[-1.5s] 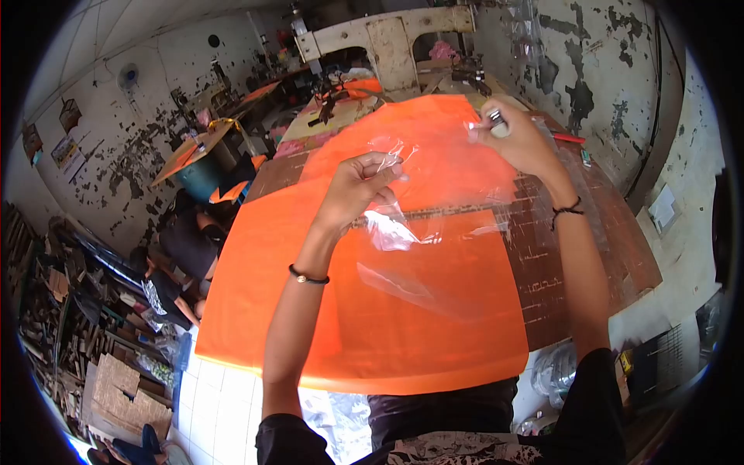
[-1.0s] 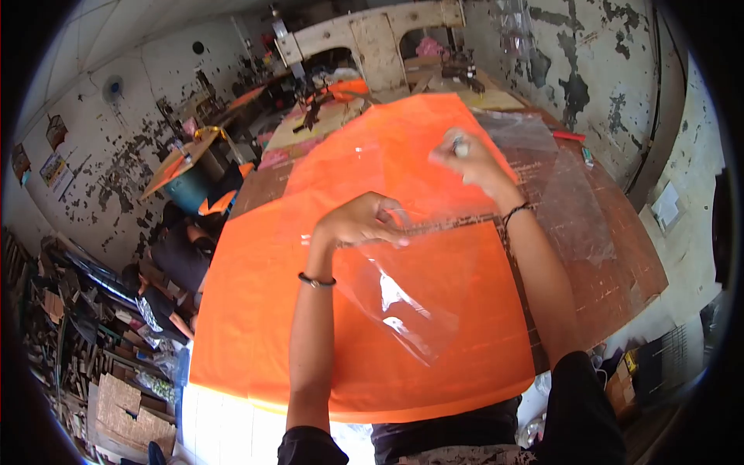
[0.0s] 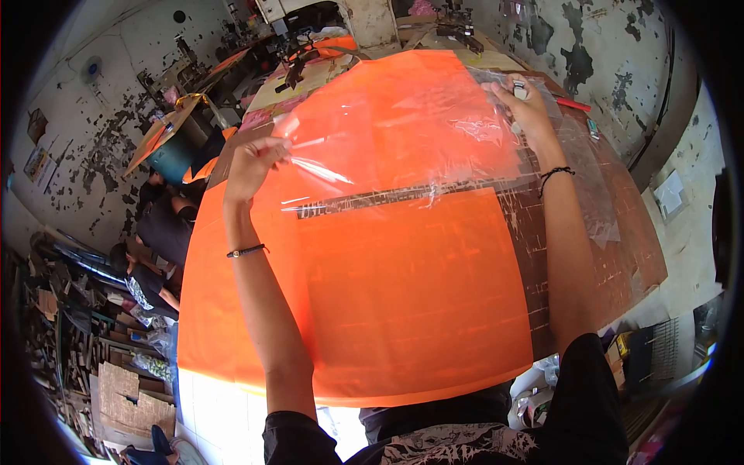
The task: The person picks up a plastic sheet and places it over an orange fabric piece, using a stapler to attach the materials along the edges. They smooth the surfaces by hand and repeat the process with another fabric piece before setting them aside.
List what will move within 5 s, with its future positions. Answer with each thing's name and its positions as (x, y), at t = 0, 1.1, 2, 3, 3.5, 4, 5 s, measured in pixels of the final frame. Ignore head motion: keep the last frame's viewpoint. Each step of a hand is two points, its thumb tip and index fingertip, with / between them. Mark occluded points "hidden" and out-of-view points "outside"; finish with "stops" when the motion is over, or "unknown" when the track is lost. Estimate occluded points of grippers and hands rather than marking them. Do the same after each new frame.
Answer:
small stapler: (520, 91) (508, 85) (508, 85) (563, 135) (540, 132) (473, 83) (534, 93)
clear plastic sheet: (401, 151) (387, 137) (381, 136) (523, 63) (532, 92) stops
clear plastic sheet: hidden hidden hidden (461, 123) (459, 123) (418, 94) (410, 107)
left hand: (289, 145)/(292, 152) (261, 118)/(269, 120) (259, 122)/(270, 127) (463, 185)/(448, 153) (461, 170)/(453, 164) (403, 76)/(396, 84) (295, 101)/(307, 104)
right hand: (495, 84)/(510, 92) (481, 78)/(494, 81) (481, 82)/(493, 84) (563, 123)/(563, 116) (523, 113)/(526, 115) (444, 81)/(451, 77) (512, 67)/(517, 71)

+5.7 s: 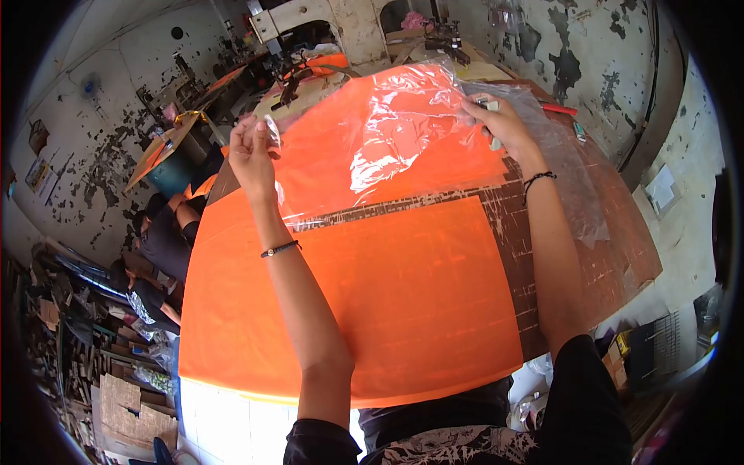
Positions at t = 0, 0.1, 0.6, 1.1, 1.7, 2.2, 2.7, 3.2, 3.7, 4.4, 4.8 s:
small stapler: (493, 121) (494, 122) (500, 122) (498, 114) (498, 113) (498, 117) (499, 113) (614, 152) (480, 401) (556, 373) (539, 378)
clear plastic sheet: (381, 134) (376, 135) (380, 148) (381, 155) (382, 154) (381, 155) (384, 157) (441, 133) (441, 307) (448, 320) (445, 323)
left hand: (259, 122)/(257, 121) (255, 121)/(251, 120) (266, 123)/(255, 127) (294, 136)/(279, 128) (285, 136)/(273, 131) (286, 135)/(274, 132) (294, 142)/(289, 140) (336, 152)/(338, 147) (301, 110)/(320, 96) (431, 418)/(424, 379) (427, 407)/(427, 379)
right hand: (464, 104)/(463, 106) (465, 103)/(465, 104) (473, 102)/(472, 106) (470, 100)/(470, 108) (470, 95)/(482, 112) (469, 93)/(475, 108) (471, 94)/(477, 109) (563, 139)/(573, 132) (465, 396)/(475, 387) (538, 362)/(546, 365) (516, 371)/(527, 373)

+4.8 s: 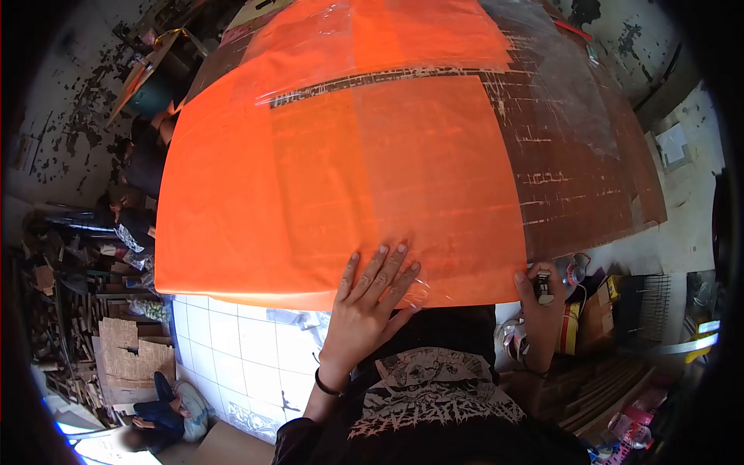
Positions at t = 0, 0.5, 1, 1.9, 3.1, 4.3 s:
left hand: (414, 306)/(415, 268) (365, 315)/(368, 311) (415, 303)/(421, 299) (410, 302)/(415, 300) (403, 300)/(413, 295) (393, 302)/(401, 297)

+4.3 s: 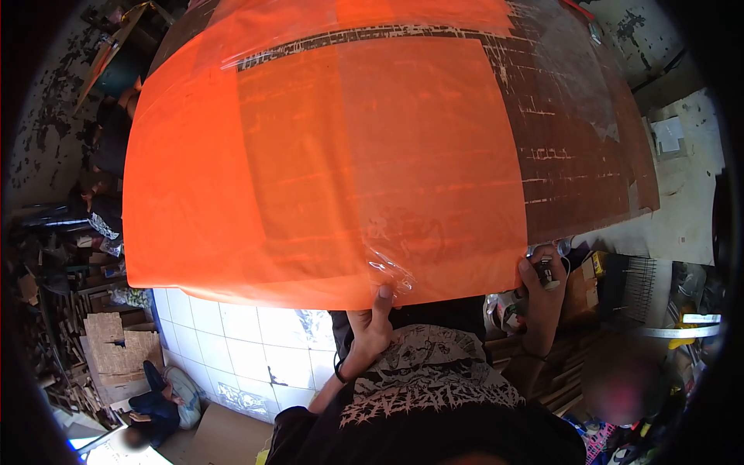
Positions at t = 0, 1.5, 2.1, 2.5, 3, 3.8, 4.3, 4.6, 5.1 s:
small stapler: (546, 272) (547, 279) (546, 277) (546, 277) (545, 275) (567, 269) (578, 273) (582, 267) (557, 282)
clear plastic sheet: (437, 163) (440, 164) (438, 162) (437, 164) (437, 164) (448, 144) (461, 141) (359, 162) (379, 178)
left hand: (383, 287)/(392, 280) (380, 284)/(391, 296) (379, 284)/(389, 300) (380, 287)/(391, 283) (380, 287)/(390, 285) (486, 274)/(506, 248) (317, 215)/(367, 208) (307, 263)/(329, 256) (416, 293)/(434, 283)
right hand: (523, 259)/(534, 264) (521, 264)/(534, 266) (522, 262)/(534, 265) (521, 263)/(534, 264) (522, 261)/(532, 263) (557, 248)/(549, 255) (571, 253)/(566, 256) (569, 243)/(566, 245) (534, 264)/(549, 265)

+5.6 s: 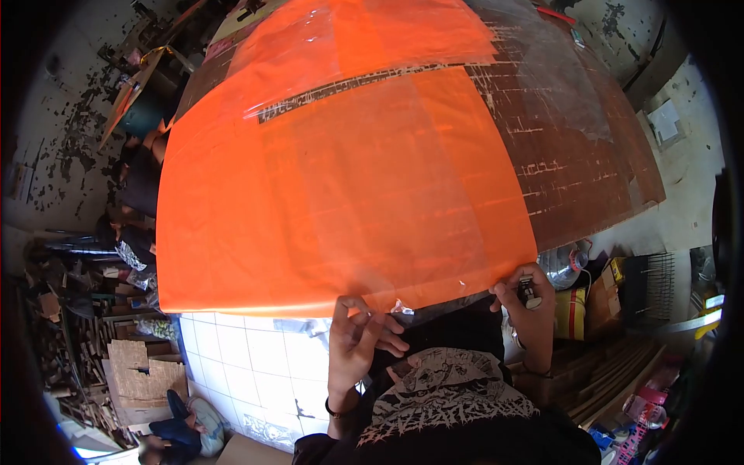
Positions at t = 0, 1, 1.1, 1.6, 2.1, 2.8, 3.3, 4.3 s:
small stapler: (528, 293) (557, 289) (556, 286) (558, 298) (545, 320) (555, 293) (553, 280) (556, 280)
clear plastic sheet: (393, 195) (443, 179) (446, 178) (458, 203) (428, 189) (463, 183) stops
left hand: (378, 316)/(369, 310) (456, 271)/(442, 223) (457, 268)/(445, 220) (477, 118)/(453, 76) (472, 95)/(451, 68) (470, 64)/(459, 70) (473, 68)/(449, 76) (473, 66)/(447, 75)
right hand: (498, 285)/(511, 282) (537, 279)/(544, 280) (534, 276)/(543, 275) (532, 283)/(547, 283) (516, 287)/(536, 297) (529, 278)/(542, 280) (527, 267)/(540, 273) (532, 266)/(543, 269)

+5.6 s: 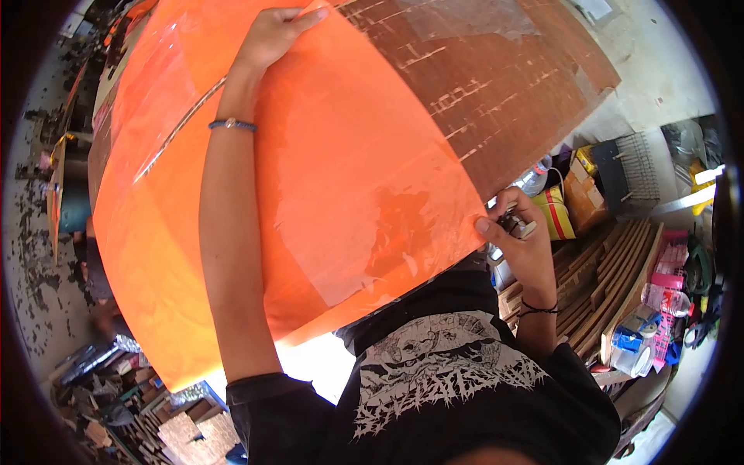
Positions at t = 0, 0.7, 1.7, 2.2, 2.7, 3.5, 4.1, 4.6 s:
small stapler: (517, 224) (515, 225) hidden hidden (395, 218) (392, 19) (396, 22) (409, 8)
clear plastic sheet: (366, 169) (363, 158) hidden hidden (348, 168) (337, 153) stops
orange fabric piece: (273, 198) (257, 218) hidden hidden (250, 229) (249, 216) stops

